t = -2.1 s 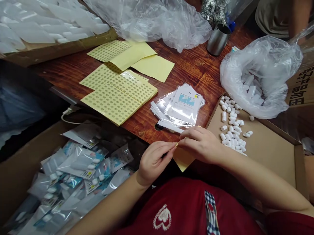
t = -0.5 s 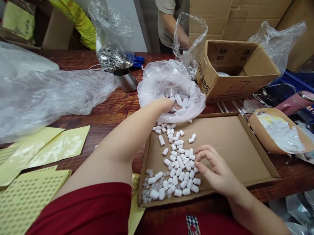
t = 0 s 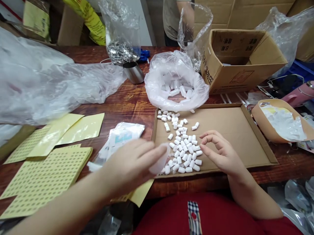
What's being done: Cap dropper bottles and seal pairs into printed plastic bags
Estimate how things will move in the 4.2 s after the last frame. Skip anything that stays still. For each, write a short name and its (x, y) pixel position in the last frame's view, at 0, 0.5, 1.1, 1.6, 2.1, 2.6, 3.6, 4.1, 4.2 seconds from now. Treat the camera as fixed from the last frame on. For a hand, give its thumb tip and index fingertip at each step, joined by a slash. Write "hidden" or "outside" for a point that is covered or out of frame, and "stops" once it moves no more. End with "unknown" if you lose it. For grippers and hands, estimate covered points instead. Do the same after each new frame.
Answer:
translucent dropper bottle: (160, 159) (175, 196) (174, 202) (160, 208) (133, 189) (142, 195) (167, 215) (161, 203) (158, 203)
translucent dropper bottle: hidden hidden hidden hidden hidden hidden (178, 200) (172, 195) (169, 194)
left hand: (164, 160)/(172, 149) (178, 198)/(179, 196) (178, 198)/(178, 196) (164, 198)/(163, 177) (136, 185)/(144, 176) (148, 192)/(155, 181) (175, 231)/(191, 210) (175, 208)/(178, 193) (173, 207)/(174, 190)
right hand: (201, 147)/(202, 149) (180, 202)/(180, 204) (176, 202)/(179, 199) (159, 224)/(155, 203) (150, 192)/(144, 185) (180, 94)/(184, 88) (179, 217)/(168, 206) (156, 150)/(159, 148) (154, 153)/(157, 150)

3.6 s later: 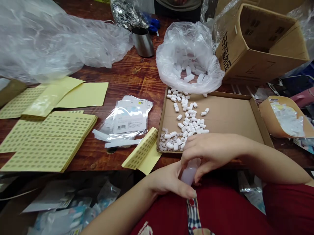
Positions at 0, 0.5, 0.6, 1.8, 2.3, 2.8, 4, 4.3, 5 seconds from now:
translucent dropper bottle: (185, 178) (172, 172) (169, 172) (171, 174) (160, 173) (173, 168) (172, 166) (171, 169) (181, 172)
translucent dropper bottle: (192, 169) (183, 166) (179, 165) (180, 171) (171, 168) (181, 167) (180, 164) (182, 171) (191, 174)
clear dropper nozzle: hidden hidden hidden (179, 164) (174, 161) hidden (183, 157) (185, 160) (197, 171)
clear dropper nozzle: hidden hidden hidden hidden hidden (169, 163) (175, 161) (174, 158) (186, 166)
white bottle cap: hidden hidden hidden hidden hidden hidden hidden (204, 113) (198, 170)
left hand: (198, 188)/(205, 177) (186, 176)/(187, 166) (184, 176)/(184, 163) (183, 182)/(180, 180) (175, 179)/(176, 167) (185, 177)/(185, 167) (185, 174)/(184, 164) (189, 177)/(189, 170) (196, 186)/(191, 173)
right hand: (193, 182)/(183, 173) (166, 126)/(168, 126) (163, 130)/(165, 128) (184, 169)/(180, 169) (164, 131)/(170, 129) (180, 166)/(172, 170) (191, 130)/(182, 124) (209, 112)/(206, 111) (202, 173)/(196, 174)

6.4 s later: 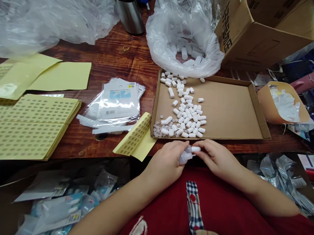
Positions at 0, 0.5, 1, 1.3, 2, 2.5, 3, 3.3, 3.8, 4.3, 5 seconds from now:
translucent dropper bottle: (184, 158) (188, 158) (179, 152) (180, 150) (183, 154) (184, 154) (185, 155) (185, 156) (183, 156) (172, 157) (187, 142)
translucent dropper bottle: (188, 151) (189, 149) (190, 155) (190, 155) (194, 157) (194, 157) (192, 164) (193, 167) (193, 166) (187, 147) (199, 142)
clear dropper nozzle: (192, 155) (197, 157) (184, 144) (184, 142) hidden hidden hidden hidden hidden hidden hidden
white bottle cap: (196, 149) (194, 146) (198, 149) (197, 146) (201, 150) (200, 152) (200, 152) (200, 154) (200, 153) (186, 139) (205, 133)
white bottle cap: hidden hidden (203, 122) (209, 118) (189, 146) (189, 147) (188, 146) (188, 147) (188, 145) (172, 152) (191, 136)
left hand: (182, 156)/(188, 144) (180, 153)/(189, 141) (196, 163)/(194, 154) (200, 159)/(197, 156) (198, 164)/(195, 158) (200, 164)/(194, 158) (202, 166)/(200, 162) (204, 168)/(203, 167) (202, 167)/(201, 164) (195, 155)/(191, 140) (115, 100)/(90, 100)
right hand: (195, 151)/(191, 150) (195, 145)/(196, 152) (206, 122)/(205, 122) (208, 123)/(207, 121) (198, 150)/(188, 148) (190, 152)/(184, 145) (185, 146)/(192, 146) (184, 145)/(192, 147) (185, 150)/(186, 150) (201, 151)/(195, 114) (183, 154)/(182, 141)

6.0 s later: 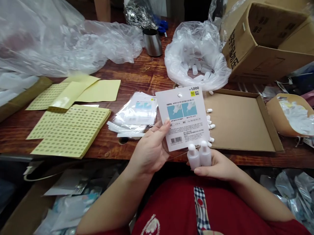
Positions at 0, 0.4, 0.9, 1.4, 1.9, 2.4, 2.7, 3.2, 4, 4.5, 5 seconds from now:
translucent dropper bottle: (194, 159) (208, 168) (211, 165) hidden hidden hidden hidden hidden hidden hidden hidden
translucent dropper bottle: (205, 157) (219, 165) (223, 163) hidden hidden hidden hidden hidden hidden hidden hidden
printed plastic bag: (183, 119) (206, 132) (201, 139) (207, 144) (210, 142) (207, 152) (209, 151) (208, 152) (214, 147) (221, 150) (218, 150)
left hand: (171, 119)/(177, 111) (190, 126)/(202, 125) (202, 145)/(203, 137) (208, 148)/(211, 140) (216, 152)/(217, 142) (212, 146)/(210, 133) (217, 151)/(212, 134) (217, 150)/(213, 134) (219, 154)/(217, 143) (226, 157)/(225, 146) (220, 153)/(223, 148)
right hand: (195, 175)/(190, 164) (211, 180)/(204, 170) (208, 171)/(240, 138) (216, 168)/(213, 142) (223, 149)/(225, 137) (220, 157)/(227, 139) (226, 154)/(234, 142) (225, 155)/(230, 142) (227, 162)/(226, 139) (228, 179)/(225, 161) (220, 169)/(219, 157)

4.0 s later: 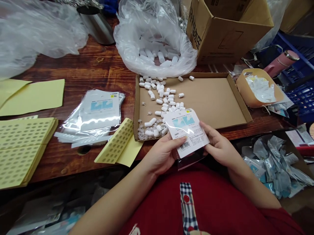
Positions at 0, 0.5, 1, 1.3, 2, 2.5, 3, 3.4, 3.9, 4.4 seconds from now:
white adhesive liner strip: hidden hidden hidden hidden hidden hidden hidden hidden (192, 162) (242, 156)
left hand: (189, 138)/(189, 127) (196, 139)/(196, 129) (191, 137)/(195, 131) (188, 138)/(196, 137) (182, 148)/(189, 142) (185, 145)/(192, 138) (190, 148)/(195, 138) (191, 146)/(196, 134) (188, 147)/(193, 140) (183, 148)/(187, 140)
right hand: (202, 144)/(198, 122) (202, 159)/(195, 143) (192, 152)/(190, 141) (190, 151)/(191, 141) (195, 151)/(187, 144) (180, 163)/(179, 163) (185, 160)/(185, 162) (186, 159)/(184, 161) (191, 165)/(189, 167) (266, 155)/(266, 156)

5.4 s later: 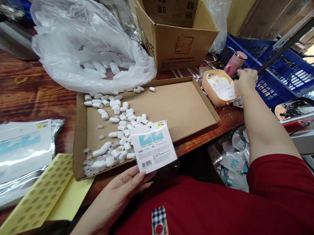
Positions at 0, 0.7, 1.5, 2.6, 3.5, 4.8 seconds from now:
printed plastic bag: (154, 148) (152, 148) (149, 153) (154, 152) (160, 153) (152, 164)
left hand: (147, 170)/(152, 162) (148, 174)/(157, 161) (140, 185)/(155, 179) (145, 179)/(156, 170) (153, 182)/(160, 170) (150, 183)/(153, 180)
right hand: (235, 78)/(238, 73) (151, 197)/(148, 197) (141, 173)/(147, 173) (184, 165)/(179, 161) (186, 161)/(185, 166) (177, 172)/(177, 168)

